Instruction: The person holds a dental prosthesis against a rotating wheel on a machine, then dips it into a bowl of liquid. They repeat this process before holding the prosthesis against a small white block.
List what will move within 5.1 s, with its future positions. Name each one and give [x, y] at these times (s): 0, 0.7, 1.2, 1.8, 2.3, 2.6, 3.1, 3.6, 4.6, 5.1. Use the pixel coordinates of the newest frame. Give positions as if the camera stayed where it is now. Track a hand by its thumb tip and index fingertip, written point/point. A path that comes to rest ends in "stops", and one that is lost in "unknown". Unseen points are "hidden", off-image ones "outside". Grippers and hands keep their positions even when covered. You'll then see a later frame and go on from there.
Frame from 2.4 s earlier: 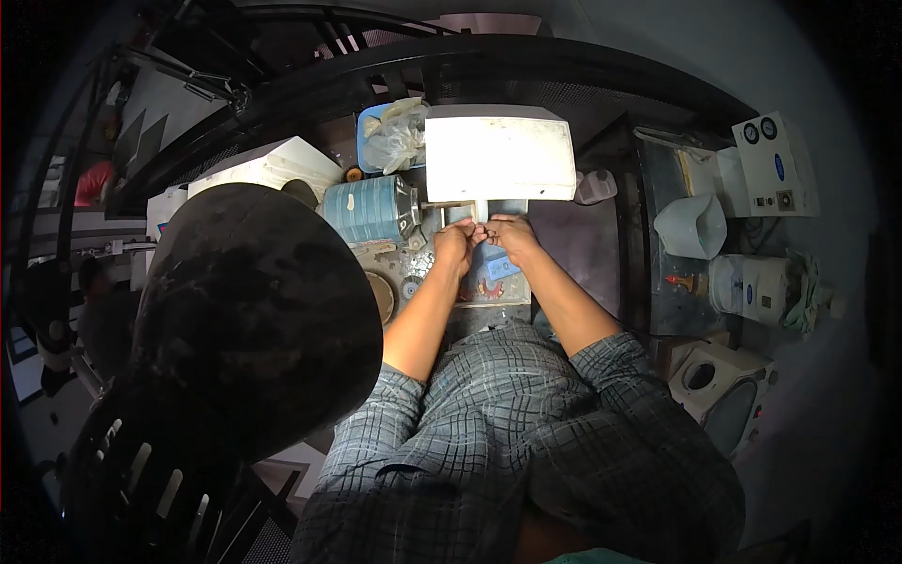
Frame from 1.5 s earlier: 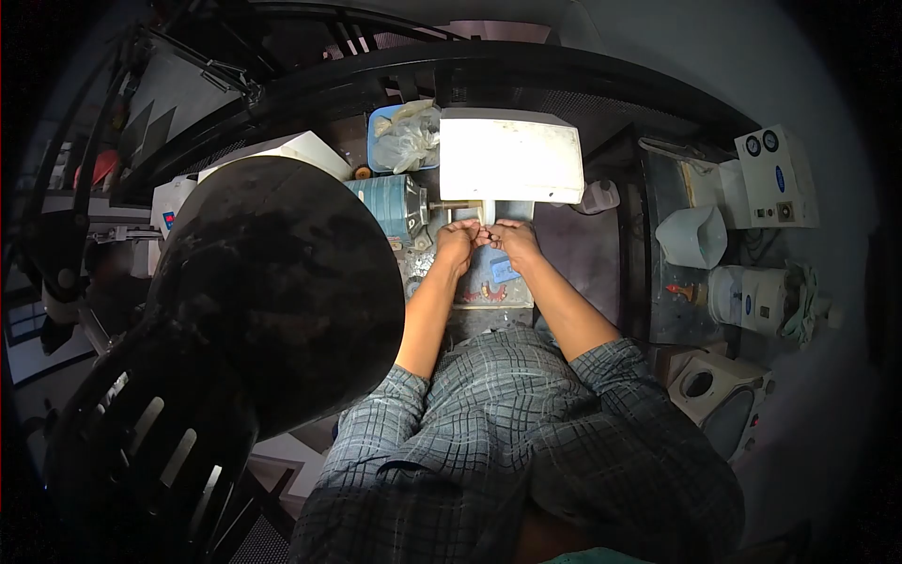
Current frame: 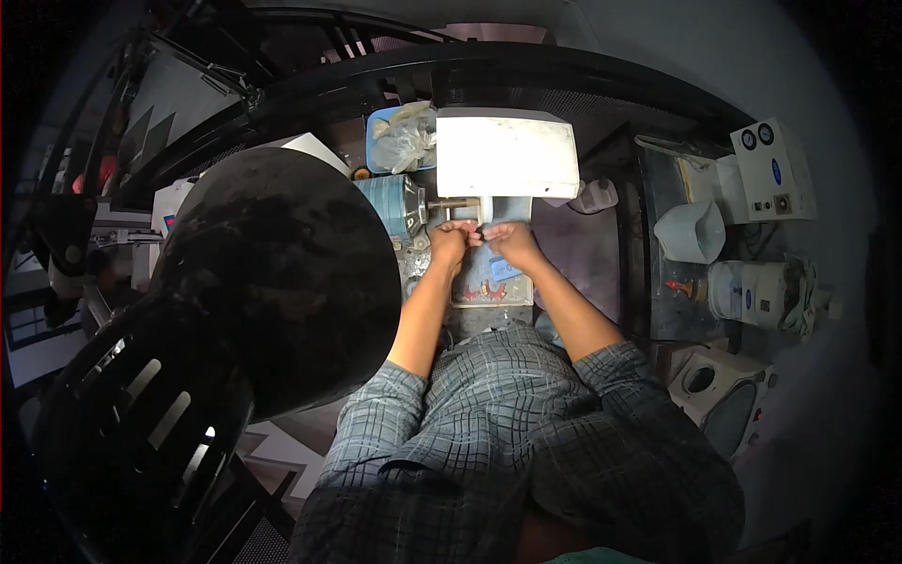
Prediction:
pink dental prosthesis: [474, 233] [455, 235] [449, 229] [445, 228] [452, 228] [460, 228] [470, 235] [484, 230] [482, 228] [477, 228]
blue polishing compound block: [503, 268] [479, 243] [473, 239] [469, 238] [475, 240] [483, 238] [492, 259] [500, 256] stops
left hand: [466, 224]/[471, 220] [452, 232]/[459, 225] [446, 226]/[453, 217] [443, 226]/[450, 217] [450, 225]/[457, 217] [457, 226]/[464, 217] [466, 234]/[470, 226] [476, 221]/[476, 216] stops
right hand: [490, 239]/[489, 230] [476, 248]/[491, 237] [467, 238]/[479, 229] [465, 236]/[478, 228] [470, 238]/[483, 230] [476, 237]/[490, 228] [485, 241]/[487, 229] [490, 219]/[492, 217] stops

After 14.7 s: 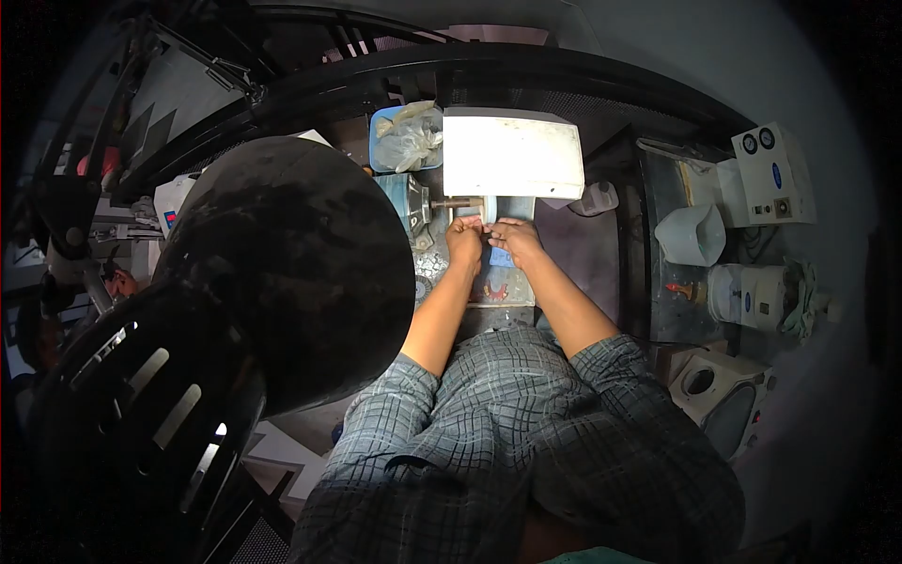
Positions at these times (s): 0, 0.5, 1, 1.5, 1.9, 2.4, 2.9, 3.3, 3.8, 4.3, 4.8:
pink dental prosthesis: [478, 223] [475, 228] [476, 228] [480, 228] [484, 227] [483, 228] [473, 254] [467, 290] [443, 322] [425, 329] [435, 317]
left hand: [478, 218]/[479, 215] [470, 221]/[475, 215] [474, 221]/[475, 216] [475, 221]/[477, 215] [478, 214]/[481, 214] [475, 216]/[480, 215] [461, 249]/[466, 246] [455, 291]/[461, 275] [426, 326]/[432, 314] [412, 328]/[416, 319] [424, 316]/[430, 307]
right hand: [491, 221]/[492, 219] [486, 225]/[487, 224] [486, 225]/[485, 225] [487, 225]/[487, 223] [490, 221]/[495, 217] [488, 222]/[491, 220] [483, 252]/[479, 252] [476, 283]/[470, 288] [456, 313]/[453, 316] [442, 331]/[440, 324] [449, 313]/[446, 309]

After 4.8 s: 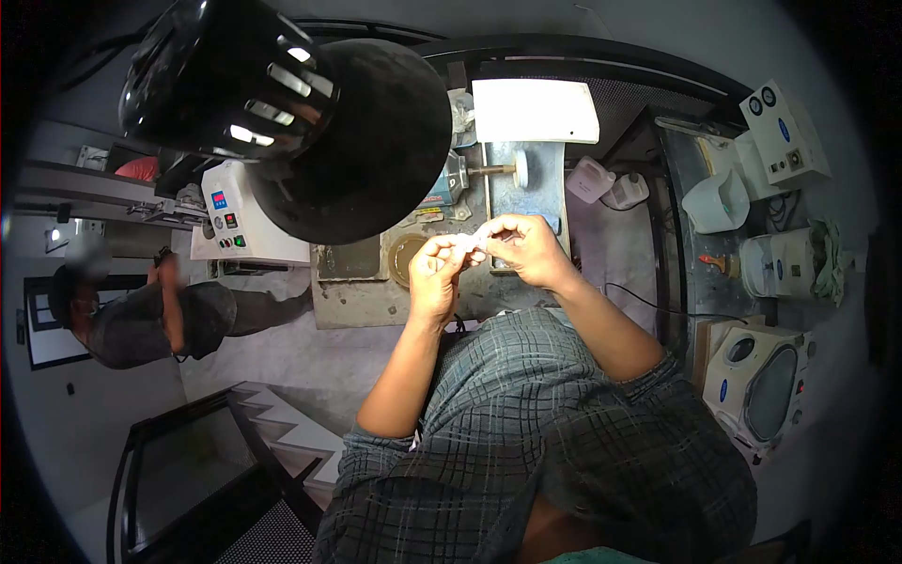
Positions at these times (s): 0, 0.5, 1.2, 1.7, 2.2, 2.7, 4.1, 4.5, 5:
pink dental prosthesis: [472, 244] [488, 218] [517, 190] [513, 190] [513, 190] [519, 202] hidden hidden hidden
left hand: [461, 242]/[467, 237] [481, 214]/[484, 210] [515, 186]/[521, 188] [512, 182]/[518, 184] [512, 184]/[518, 186] [521, 203]/[521, 200] [424, 258]/[416, 247] [419, 259]/[415, 254] [407, 249]/[407, 247]
right hand: [485, 239]/[483, 237] [499, 219]/[493, 214] [525, 189]/[522, 190] [519, 189]/[519, 190] [519, 189]/[517, 190] [528, 199]/[526, 201] [542, 234]/[541, 233] [601, 240]/[598, 239] [610, 294]/[611, 292]

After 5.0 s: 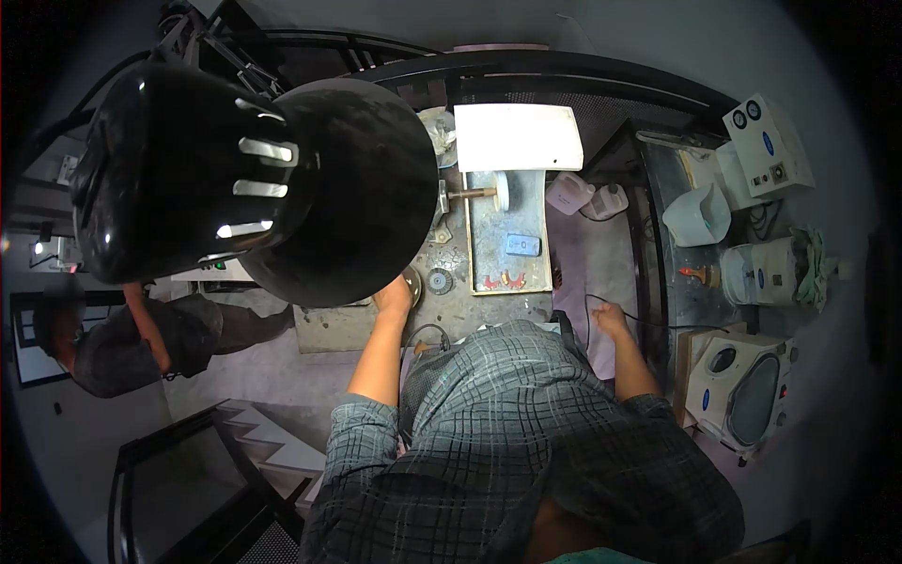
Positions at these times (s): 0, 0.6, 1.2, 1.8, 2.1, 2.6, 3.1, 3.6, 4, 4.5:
pink dental prosthesis: hidden hidden hidden hidden hidden hidden hidden hidden [461, 243] [498, 230]
blue polishing compound block: [523, 244] [523, 244] [513, 243] [507, 219] [505, 219] [505, 219] [504, 221] [511, 244] hidden hidden
left hand: [388, 272]/[387, 269] [390, 268]/[388, 270] [392, 281]/[392, 279] [393, 277]/[393, 274] [392, 275]/[391, 273] [396, 276]/[396, 273] [397, 276]/[398, 274] [409, 269]/[410, 269] [465, 239]/[464, 236] [499, 224]/[501, 226]
right hand: [591, 310]/[591, 308] [595, 307]/[599, 304] [516, 252]/[515, 232] [498, 223]/[517, 211] [497, 226]/[516, 213] [498, 226]/[517, 214] [495, 227]/[516, 216] [510, 251]/[515, 232] [497, 247]/[496, 237] [508, 232]/[506, 226]

